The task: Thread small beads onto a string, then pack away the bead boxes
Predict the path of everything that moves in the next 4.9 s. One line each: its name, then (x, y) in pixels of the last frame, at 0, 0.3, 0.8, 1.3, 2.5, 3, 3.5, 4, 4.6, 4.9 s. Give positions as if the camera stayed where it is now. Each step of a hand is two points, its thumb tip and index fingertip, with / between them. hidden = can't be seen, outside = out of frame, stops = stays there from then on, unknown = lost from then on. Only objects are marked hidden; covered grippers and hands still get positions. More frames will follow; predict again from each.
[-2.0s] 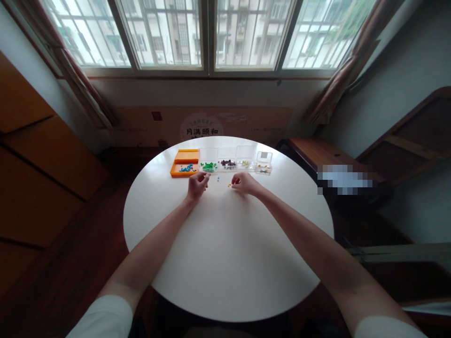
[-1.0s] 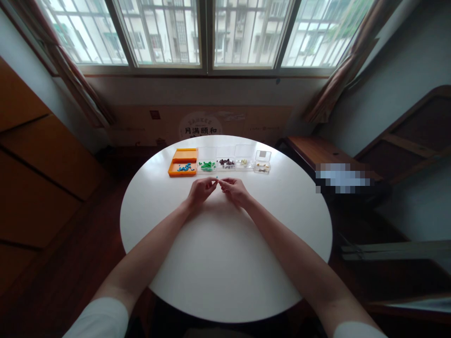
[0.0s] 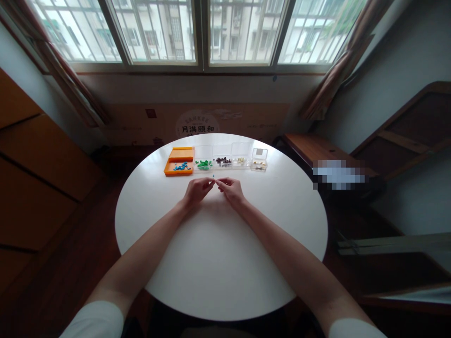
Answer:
small pale bead: (216, 181) (216, 181) (216, 181) (216, 182) (216, 182) (216, 182) (216, 182) (216, 182) (219, 179) (226, 173)
right hand: (216, 182)/(215, 182) (216, 181)/(215, 182) (215, 182)/(215, 183) (216, 182)/(216, 183) (216, 182)/(216, 183) (216, 182)/(216, 183) (216, 182)/(216, 182) (216, 182)/(216, 183) (218, 180)/(219, 180) (224, 172)/(226, 174)

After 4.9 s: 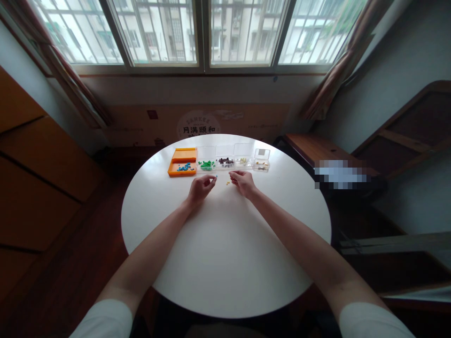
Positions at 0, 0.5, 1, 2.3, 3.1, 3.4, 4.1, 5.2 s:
small pale bead: (230, 173) (244, 153) hidden hidden hidden hidden hidden hidden
small pale bead: hidden hidden (232, 174) (220, 181) stops
right hand: (228, 173)/(230, 174) (245, 156)/(244, 153) (234, 176)/(231, 174) (220, 181)/(221, 183) stops

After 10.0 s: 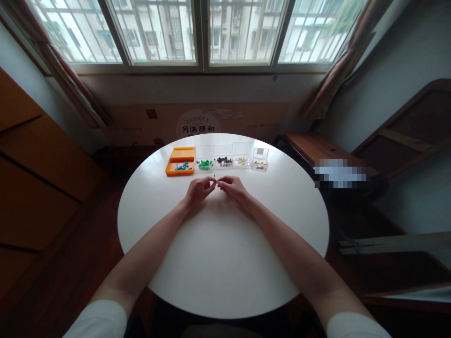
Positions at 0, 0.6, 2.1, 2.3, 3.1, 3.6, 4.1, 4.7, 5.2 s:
small pale bead: (217, 181) (218, 182) (247, 156) hidden hidden hidden hidden hidden hidden
right hand: (218, 183)/(216, 183) (217, 183)/(217, 183) (246, 157)/(245, 155) (244, 166)/(243, 164) (233, 183)/(230, 183) (223, 180)/(223, 181) (220, 183)/(220, 186) stops

